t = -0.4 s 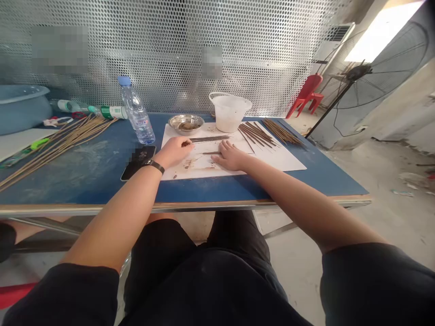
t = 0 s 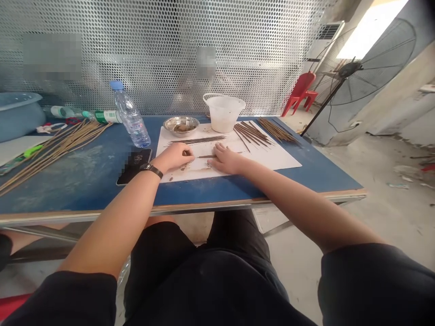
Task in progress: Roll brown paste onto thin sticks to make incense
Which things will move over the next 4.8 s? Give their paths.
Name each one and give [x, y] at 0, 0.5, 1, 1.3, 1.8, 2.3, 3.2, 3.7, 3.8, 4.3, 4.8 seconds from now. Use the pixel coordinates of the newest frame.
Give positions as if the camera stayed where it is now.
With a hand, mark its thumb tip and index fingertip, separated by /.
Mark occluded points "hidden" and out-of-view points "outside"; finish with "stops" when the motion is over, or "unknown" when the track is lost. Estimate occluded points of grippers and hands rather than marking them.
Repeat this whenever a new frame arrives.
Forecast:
thin stick coated with brown paste: [217, 156] [219, 154] [220, 159] [222, 162] [221, 155] [220, 157] [214, 156] [218, 163] [218, 164] [209, 152] [216, 163]
left hand: [195, 158]/[192, 161] [191, 148]/[182, 155] stops
right hand: [207, 161]/[212, 151] [202, 161]/[212, 148] [205, 173]/[212, 155] [202, 170]/[211, 152] [195, 154]/[207, 143] [193, 157]/[205, 146] [187, 156]/[201, 143] [190, 168]/[203, 153] [190, 173]/[202, 156] [181, 150]/[196, 138] [189, 170]/[200, 154]

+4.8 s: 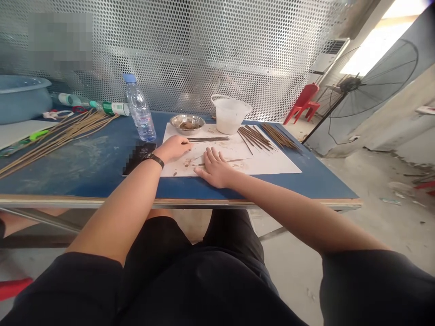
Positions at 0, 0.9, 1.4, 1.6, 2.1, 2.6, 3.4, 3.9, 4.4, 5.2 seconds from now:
thin stick coated with brown paste: [220, 162] [218, 159] [216, 155] [218, 161] [214, 153] [217, 163] [215, 163] [210, 152] [213, 159] [211, 159]
right hand: [193, 167]/[203, 153] [202, 172]/[212, 155] [197, 162]/[209, 149] [202, 181]/[210, 161] [192, 159]/[205, 147] [206, 185]/[212, 163] [201, 184]/[209, 163] [189, 157]/[202, 145] [200, 178]/[209, 158] [198, 179]/[205, 160]

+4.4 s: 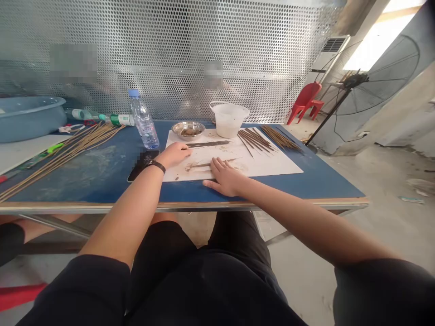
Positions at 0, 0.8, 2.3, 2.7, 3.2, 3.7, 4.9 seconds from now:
thin stick coated with brown paste: [213, 163] [212, 163] [210, 166] [208, 160] [210, 166] [204, 158] [207, 165]
right hand: [200, 182]/[210, 162] [199, 183]/[206, 164] [196, 191]/[201, 169] [194, 169]/[201, 156] [196, 188]/[202, 168] [183, 166]/[194, 153] [187, 190]/[195, 166]

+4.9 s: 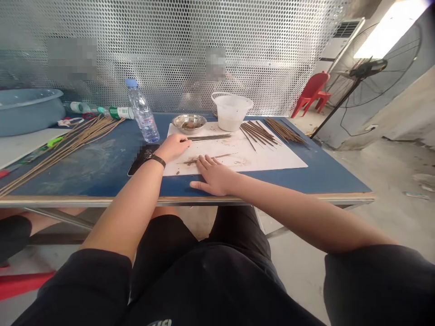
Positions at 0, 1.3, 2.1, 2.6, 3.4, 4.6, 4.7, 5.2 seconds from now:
thin stick coated with brown paste: [208, 158] [213, 158] [223, 158] [223, 155] [222, 155] [221, 160] stops
right hand: [188, 184]/[196, 160] [238, 154]/[236, 156] [237, 163]/[235, 156] [210, 163]/[219, 149] [205, 160]/[215, 148] [203, 176]/[211, 158] [201, 167]/[210, 152] [200, 175]/[209, 157]

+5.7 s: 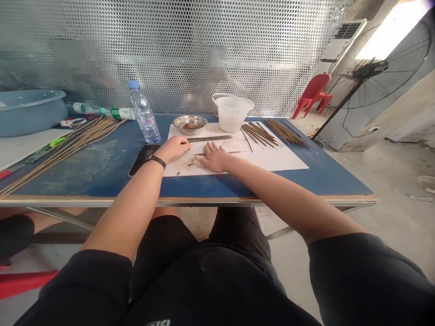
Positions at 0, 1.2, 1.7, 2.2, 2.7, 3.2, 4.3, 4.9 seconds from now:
left hand: [193, 146]/[186, 152] [208, 150]/[205, 147] [239, 179]/[225, 161] [233, 165]/[216, 149] [234, 170]/[215, 153] [234, 175]/[215, 159] [228, 171]/[209, 154] [228, 178]/[210, 158]
right hand: [194, 158]/[205, 147] [234, 133]/[232, 138] [232, 134]/[231, 139] [231, 136]/[231, 140] [228, 137]/[229, 142] [227, 142]/[231, 145] [228, 140]/[227, 145] [224, 148]/[225, 146]

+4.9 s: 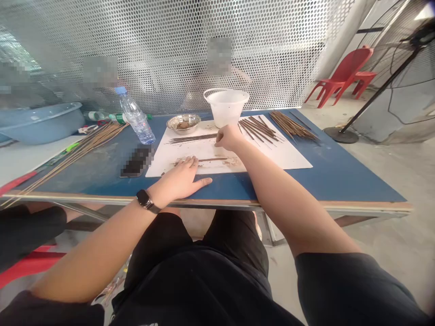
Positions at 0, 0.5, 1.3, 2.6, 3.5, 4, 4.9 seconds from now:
thin stick coated with brown paste: [202, 160] [200, 154] [197, 152] [199, 156] [194, 159] [193, 154] [191, 158]
left hand: [211, 179]/[198, 158] [211, 161]/[197, 146] [206, 157]/[193, 144] [209, 172]/[195, 152] [203, 175]/[191, 156] [202, 165]/[189, 148] [193, 171]/[184, 155]
right hand: [216, 147]/[217, 144] [219, 142]/[217, 145] [222, 141]/[219, 141] [227, 157]/[227, 155] [224, 150]/[228, 152] [222, 145]/[224, 147] [219, 146]/[222, 147]

